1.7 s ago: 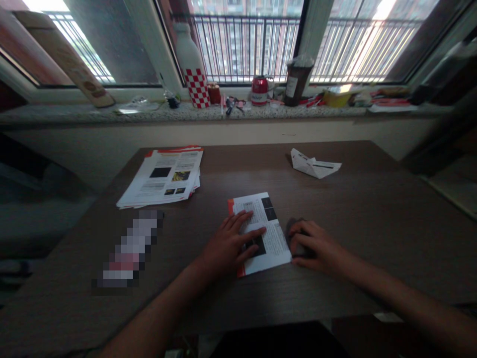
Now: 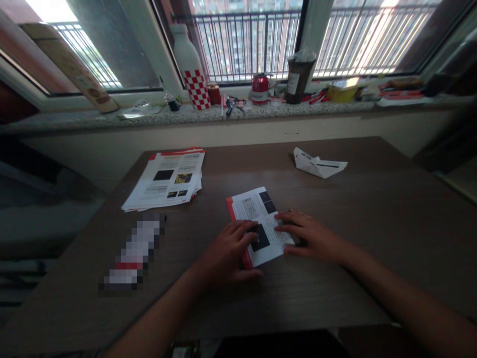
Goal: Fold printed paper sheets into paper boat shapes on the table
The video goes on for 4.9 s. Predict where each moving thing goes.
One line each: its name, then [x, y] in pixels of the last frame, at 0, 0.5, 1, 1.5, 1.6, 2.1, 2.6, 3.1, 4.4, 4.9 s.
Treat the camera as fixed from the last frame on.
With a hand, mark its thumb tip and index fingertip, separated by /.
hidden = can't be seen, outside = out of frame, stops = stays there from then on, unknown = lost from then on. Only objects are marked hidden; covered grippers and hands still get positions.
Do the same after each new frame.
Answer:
folded printed paper sheet: [259, 225] [260, 224] [259, 225] [261, 218] [260, 216] [259, 216] [258, 215] [257, 215] [260, 217] [262, 217]
left hand: [261, 277]/[259, 244] [251, 260]/[254, 249] [257, 270]/[255, 245] [238, 241]/[247, 236] [238, 240]/[247, 235] [241, 232]/[246, 231] [240, 223]/[238, 194] [243, 218]/[248, 211] [253, 217]/[253, 204] [253, 211]/[252, 207]
right hand: [286, 252]/[274, 232] [291, 258]/[278, 233] [293, 237]/[282, 235] [289, 237]/[280, 225] [288, 234]/[279, 225] [285, 225]/[281, 223] [281, 219]/[287, 225] [280, 220]/[273, 210] [275, 212]/[274, 197] [279, 202]/[276, 205]

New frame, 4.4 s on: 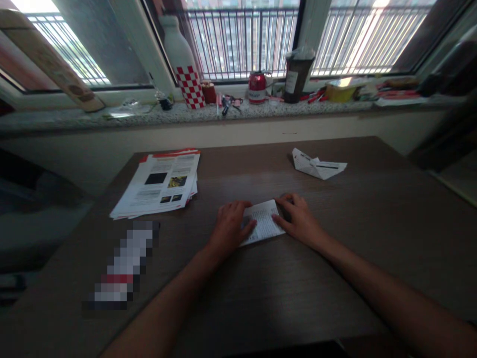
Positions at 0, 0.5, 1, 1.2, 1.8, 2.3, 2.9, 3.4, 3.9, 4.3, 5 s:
folded printed paper sheet: [260, 222] [262, 223] [269, 250] [266, 240] [267, 236] [268, 237] [267, 237] [266, 238] [266, 258] [266, 247] [267, 241]
left hand: [253, 221]/[252, 208] [253, 216]/[251, 211] [258, 218]/[259, 217] [252, 212]/[251, 212] [250, 211]/[249, 205] [251, 211]/[250, 206] [250, 212]/[250, 207] [251, 212]/[249, 205] [262, 224]/[266, 217] [261, 224]/[262, 221] [258, 224]/[261, 219]
right hand: [275, 216]/[273, 200] [279, 207]/[276, 209] [272, 220]/[268, 222] [277, 212]/[272, 209] [279, 212]/[277, 216] [278, 211]/[276, 216] [281, 207]/[280, 219] [279, 209]/[279, 219] [272, 224]/[273, 229] [275, 217]/[278, 224] [277, 214]/[278, 221]

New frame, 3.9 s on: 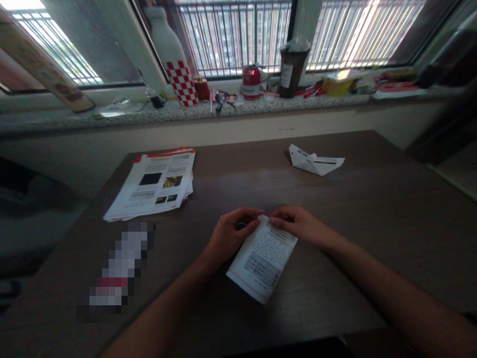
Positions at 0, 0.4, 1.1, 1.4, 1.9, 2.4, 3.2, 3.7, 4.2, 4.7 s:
folded printed paper sheet: [263, 257] [264, 246] [264, 239] [263, 239] [258, 225] [260, 222] [264, 222] [267, 235] [262, 242] [265, 237]
left hand: [259, 222]/[263, 216] [258, 223]/[259, 220] [255, 222]/[258, 217] [254, 222]/[258, 217] [247, 211]/[248, 206] [246, 211]/[247, 207] [248, 214]/[246, 214] [250, 214]/[249, 205] [247, 211]/[250, 208] [246, 210]/[249, 206]
right hand: [269, 222]/[270, 227] [272, 215]/[275, 222] [274, 212]/[275, 219] [274, 212]/[273, 218] [280, 204]/[277, 212] [283, 204]/[276, 209] [284, 202]/[278, 209] [281, 207]/[281, 220] [277, 211]/[272, 222] [275, 214]/[272, 223]

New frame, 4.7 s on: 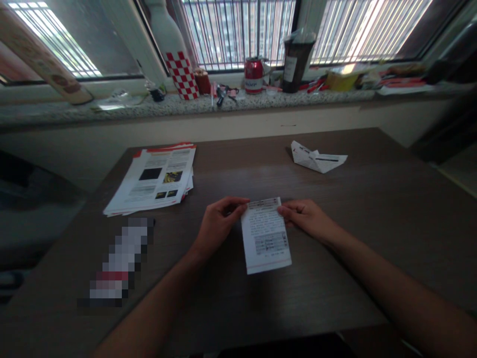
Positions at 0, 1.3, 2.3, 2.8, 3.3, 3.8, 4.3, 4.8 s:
folded printed paper sheet: [265, 234] [271, 251] [268, 251] [262, 241] [264, 252] [257, 245] [255, 237] [252, 231]
left hand: [247, 206]/[249, 202] [255, 216]/[257, 215] [255, 214]/[254, 220] [248, 210]/[246, 215] [256, 218]/[255, 222] [250, 211]/[247, 218] [244, 205]/[243, 211] [241, 203]/[242, 208]
right hand: [276, 210]/[272, 219] [270, 215]/[270, 222] [270, 210]/[274, 226] [270, 218]/[269, 231] [266, 226]/[272, 240] [268, 231]/[270, 242] [274, 232]/[275, 243] [275, 227]/[275, 238]

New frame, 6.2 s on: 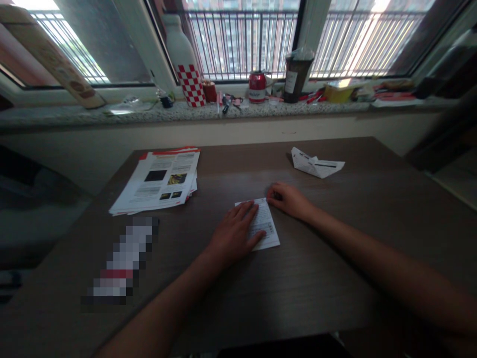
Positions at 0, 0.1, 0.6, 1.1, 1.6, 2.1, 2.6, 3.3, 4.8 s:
folded printed paper sheet: [256, 224] [257, 223] [257, 223] [257, 223] [257, 223] [257, 223] [255, 224] [242, 211] [245, 213]
left hand: [264, 232]/[259, 207] [263, 232]/[259, 207] [263, 232]/[258, 207] [263, 231]/[258, 206] [263, 231]/[259, 207] [263, 232]/[259, 207] [260, 233]/[258, 207] [256, 223]/[261, 212] [258, 225]/[265, 216]
right hand: [269, 200]/[269, 200] [268, 200]/[269, 200] [272, 216]/[272, 213] [281, 242]/[281, 240] [273, 213]/[274, 213] [267, 195]/[268, 196] [266, 202]/[266, 200] [274, 217]/[275, 217] [265, 195]/[266, 195]

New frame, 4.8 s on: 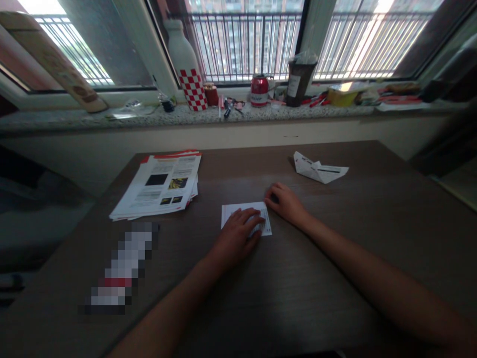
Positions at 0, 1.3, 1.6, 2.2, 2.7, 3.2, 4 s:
folded printed paper sheet: [246, 220] [246, 217] [249, 214] [262, 208] [263, 209] [263, 209] [249, 207]
left hand: [259, 232]/[266, 223] [252, 232]/[270, 226] [256, 237]/[268, 234] [265, 234]/[270, 229] [260, 226]/[271, 218] [253, 221]/[260, 217] [246, 231]/[259, 222]
right hand: [266, 200]/[267, 200] [267, 199]/[268, 199] [270, 209]/[264, 204] [283, 228]/[273, 217] [287, 227]/[280, 223] [282, 237]/[274, 229] [282, 237]/[277, 228]

